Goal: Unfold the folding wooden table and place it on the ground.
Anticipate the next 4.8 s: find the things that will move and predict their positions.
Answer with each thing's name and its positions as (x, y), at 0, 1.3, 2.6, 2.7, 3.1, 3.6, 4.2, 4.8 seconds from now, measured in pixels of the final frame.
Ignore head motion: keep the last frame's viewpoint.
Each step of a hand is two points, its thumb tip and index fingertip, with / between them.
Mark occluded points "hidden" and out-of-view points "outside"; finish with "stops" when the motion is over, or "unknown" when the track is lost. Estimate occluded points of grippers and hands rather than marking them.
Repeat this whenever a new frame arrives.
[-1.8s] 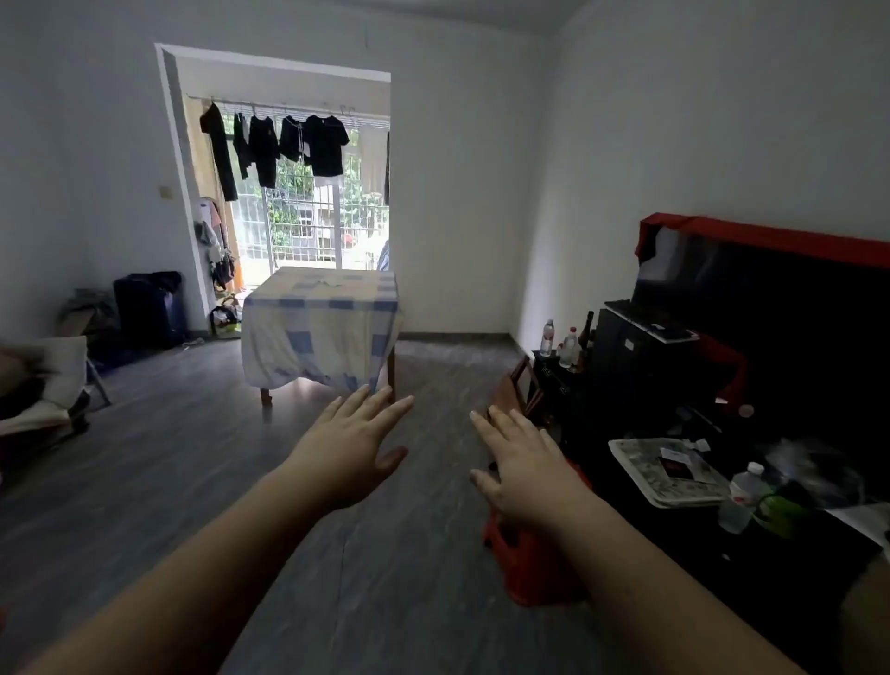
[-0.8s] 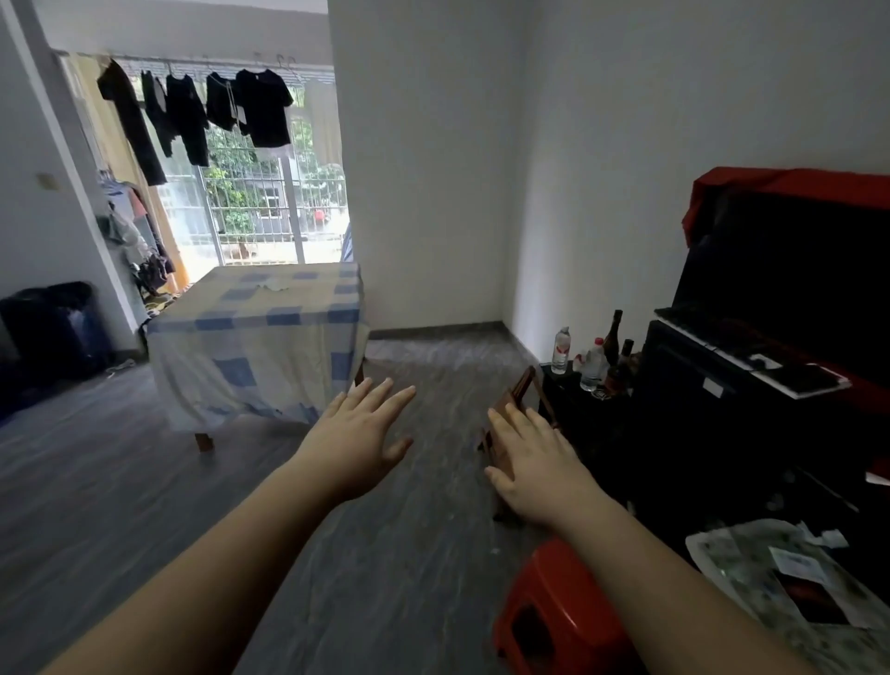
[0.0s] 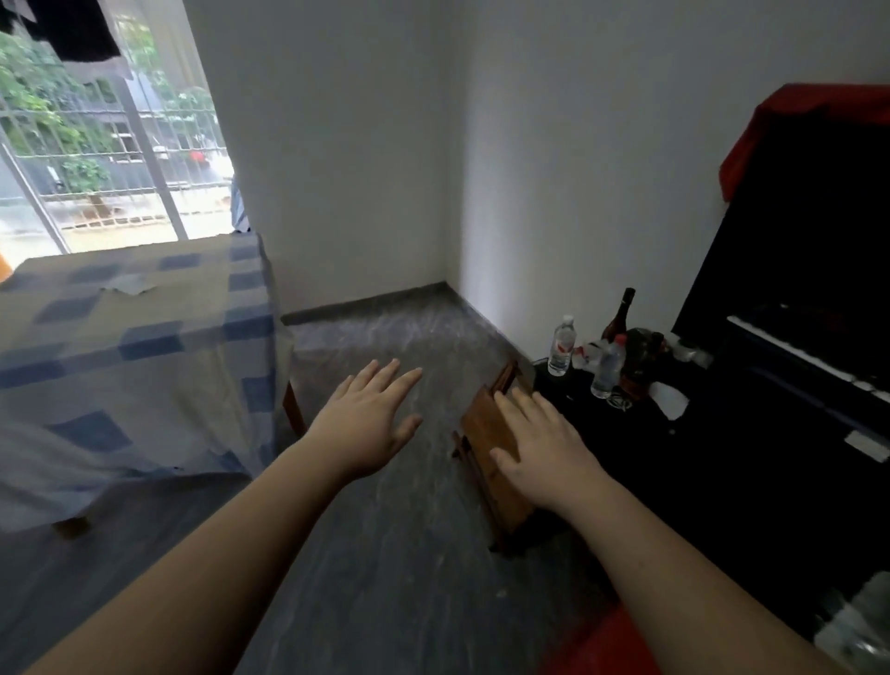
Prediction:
folding wooden table: (501, 457) (501, 457) (507, 447) (501, 447) (489, 451) (481, 452) (437, 523) outside
left hand: (420, 411)/(419, 360) (487, 305)/(495, 297) (506, 384)/(523, 381) (501, 384)/(515, 383) (490, 387)/(496, 389) (478, 381)/(486, 388) (442, 430)/(452, 435) (360, 646)/(368, 668)
right hand: (491, 441)/(500, 384) (517, 339)/(535, 327) (525, 411)/(539, 407) (521, 413)/(533, 410) (505, 415)/(508, 415) (486, 412)/(491, 413) (412, 478)/(425, 483) outside

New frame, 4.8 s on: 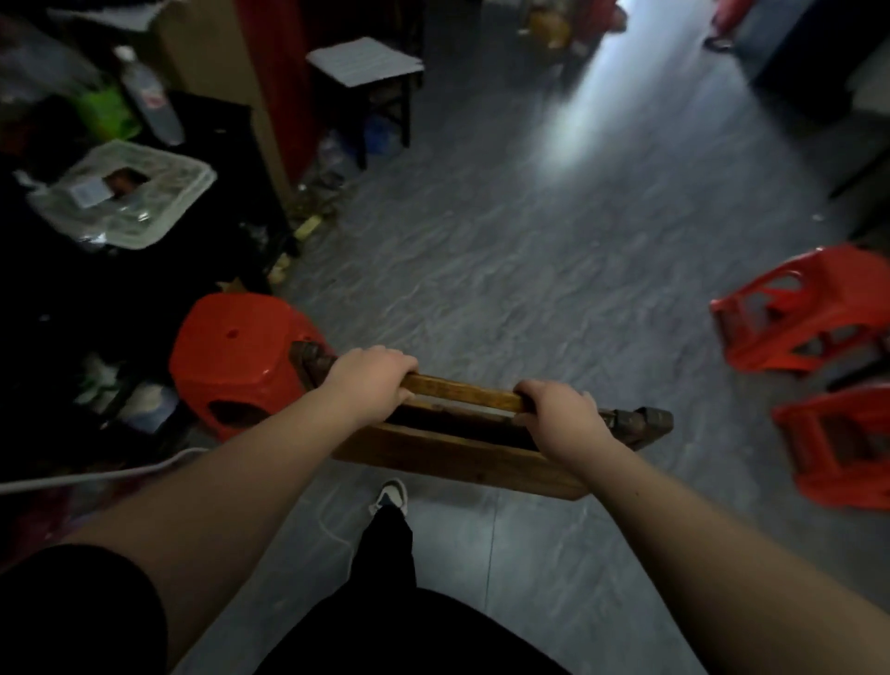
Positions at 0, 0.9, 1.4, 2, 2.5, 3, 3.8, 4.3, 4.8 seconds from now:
folding wooden table: (467, 433) (649, 376) (659, 408) (654, 411) (639, 392) (631, 412) (639, 435) (609, 448) (606, 456)
left hand: (415, 390)/(416, 377) (643, 323)/(648, 319) (651, 374)/(656, 370) (650, 369)/(670, 360) (632, 397)/(645, 378) (657, 469)/(653, 433) (649, 536)/(652, 483) (615, 529)/(606, 486) (595, 521)/(589, 485)
right hand: (521, 408)/(509, 396) (703, 381)/(702, 377) (695, 425)/(691, 417) (684, 431)/(683, 422) (662, 411)/(666, 410) (643, 435)/(642, 425) (662, 526)/(659, 487) (616, 533)/(623, 494) (602, 520)/(621, 489)

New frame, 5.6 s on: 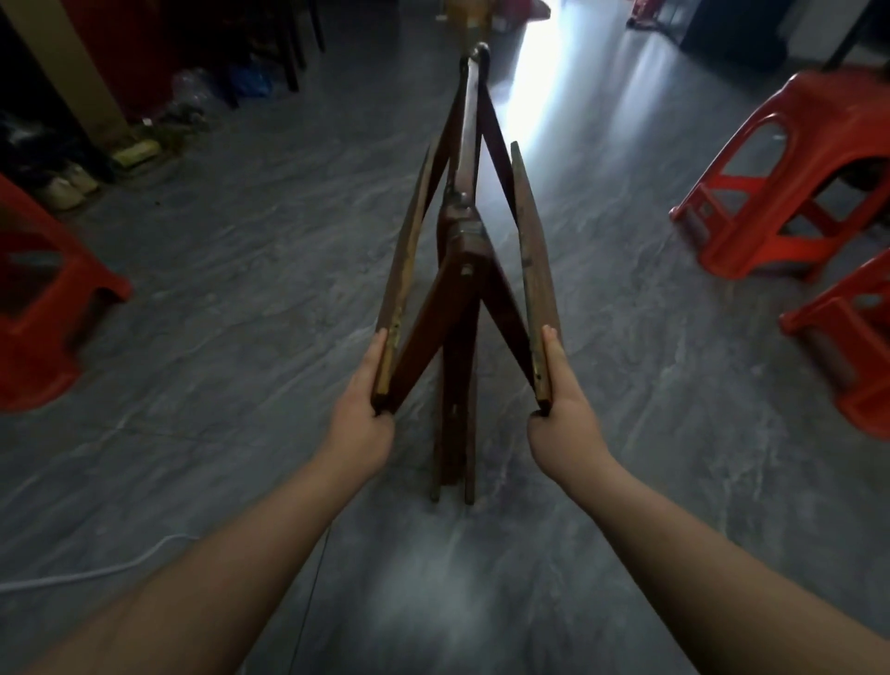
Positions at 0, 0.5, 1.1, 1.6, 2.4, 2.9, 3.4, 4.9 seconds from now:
folding wooden table: (464, 271) (500, 256) (500, 187) (498, 143) (504, 117) (510, 102) (496, 89) (580, 191)
left hand: (388, 406)/(384, 327) (357, 365)/(380, 287) (302, 228)/(317, 143) (222, 93)/(294, 15) (241, 37)/outside (258, 14)/outside outside (591, 183)/(593, 180)
right hand: (539, 419)/(547, 324) (652, 397)/(645, 301) (755, 292)/(717, 191) (819, 183)/(755, 85) (815, 111)/(749, 36) (826, 56)/(760, 11) (819, 33)/outside (683, 212)/(642, 187)

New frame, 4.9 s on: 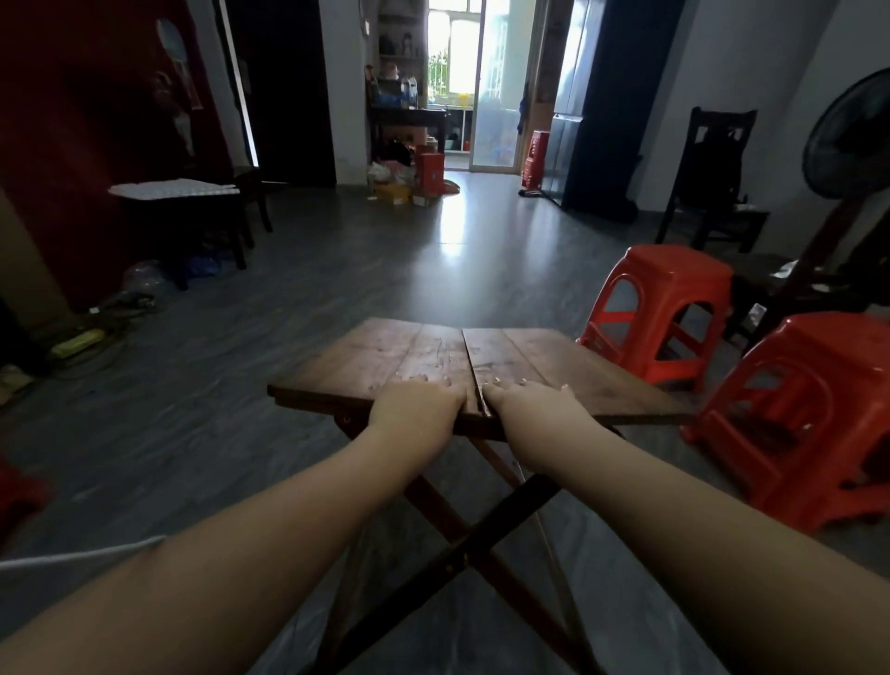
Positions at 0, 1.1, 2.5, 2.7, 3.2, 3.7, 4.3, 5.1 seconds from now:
folding wooden table: (470, 376) (461, 452) (452, 485) stops
left hand: (453, 408)/(456, 402) (420, 591)/(442, 508) (437, 648)/(438, 570) (448, 630)/(442, 553) (448, 626)/(440, 556) (423, 583)/(412, 516) (528, 457)/(481, 410) (518, 388)/(470, 381)
right hand: (517, 428)/(490, 406) (461, 623)/(455, 508) (463, 655)/(475, 580) (470, 642)/(487, 574) (472, 637)/(488, 569) (523, 627)/(520, 550) (709, 464)/(618, 368) (586, 348)/(533, 334)

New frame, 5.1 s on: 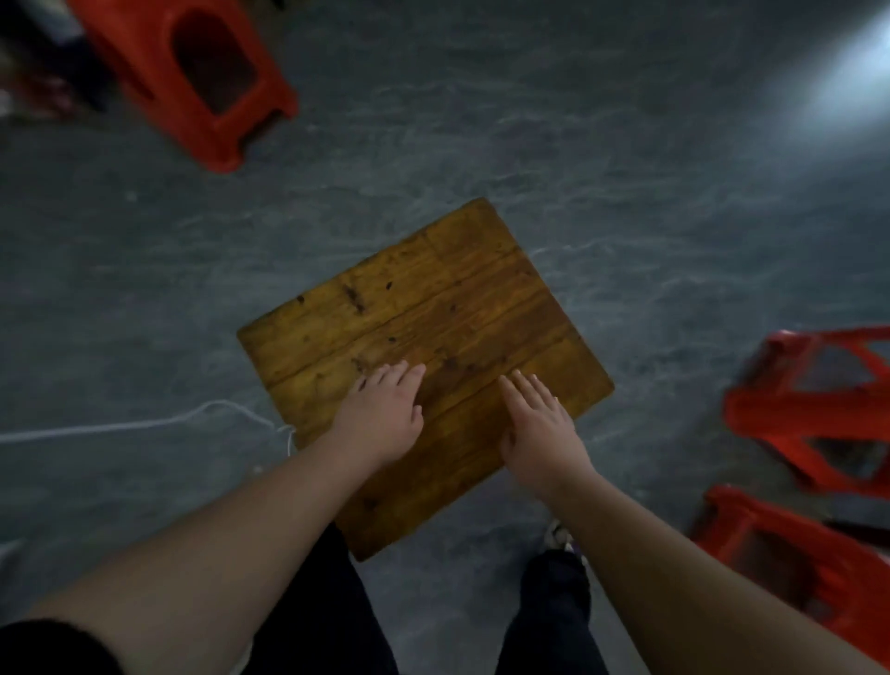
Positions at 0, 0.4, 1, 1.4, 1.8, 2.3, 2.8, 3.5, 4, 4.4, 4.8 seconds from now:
folding wooden table: (424, 365) (424, 365) (424, 365) (424, 360) (408, 326) (379, 282) stops
left hand: (421, 399)/(420, 356) (467, 466)/(443, 424) (469, 488)/(426, 449) (460, 491)/(426, 453) (451, 447)/(416, 413) (425, 394)/(390, 360) (408, 405)/(381, 368) (237, 462)/(229, 418) (228, 367)/(242, 326) (237, 347)/(265, 308) (246, 340)/(278, 316)
right hand: (508, 425)/(503, 372) (543, 431)/(524, 387) (528, 445)/(514, 403) (530, 443)/(511, 404) (516, 396)/(495, 362) (488, 342)/(465, 310) (485, 342)/(463, 308) (307, 454)/(306, 403) (268, 404)/(285, 359) (267, 392)/(299, 357) (279, 392)/(302, 359)

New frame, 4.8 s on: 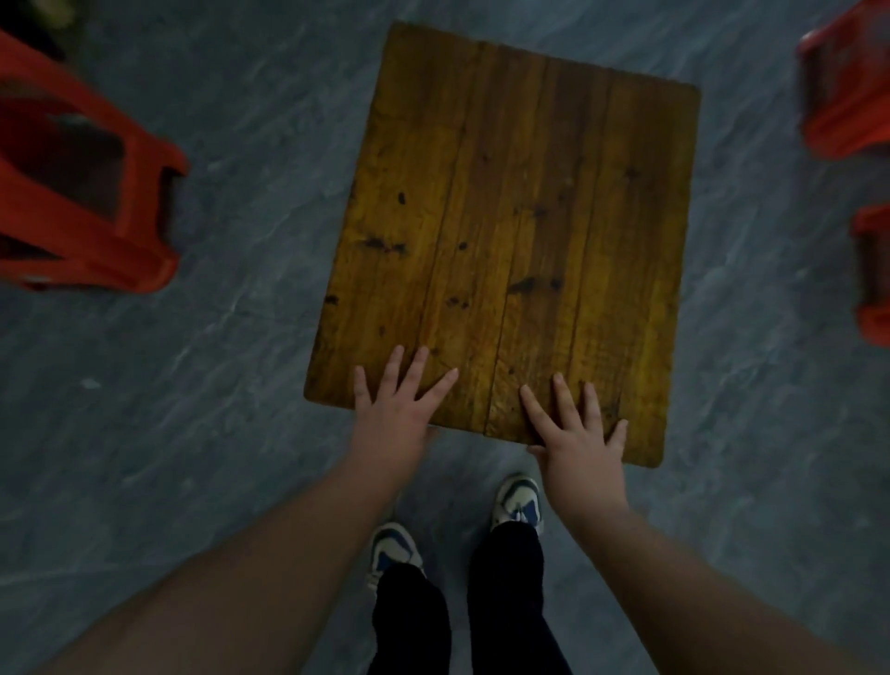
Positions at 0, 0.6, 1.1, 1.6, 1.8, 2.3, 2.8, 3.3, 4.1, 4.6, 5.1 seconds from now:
folding wooden table: (517, 234) (528, 173) (528, 157) stops
left hand: (438, 416)/(454, 360) (461, 341)/(479, 288) (454, 316)/(477, 266) (457, 313)/(473, 262) (459, 312)/(474, 261) (458, 306)/(479, 256) (450, 309)/(477, 255) (451, 275)/(451, 206) (492, 215)/(479, 76) (520, 125)/(507, 50) (502, 169)/(504, 90)
right hand: (530, 439)/(529, 382) (554, 359)/(551, 302) (548, 335)/(550, 279) (547, 334)/(545, 279) (549, 333)/(548, 276) (554, 327)/(551, 270) (554, 326)/(551, 270) (584, 315)/(590, 243) (782, 270)/(818, 118) (626, 146)/(641, 79) (564, 173)/(589, 103)

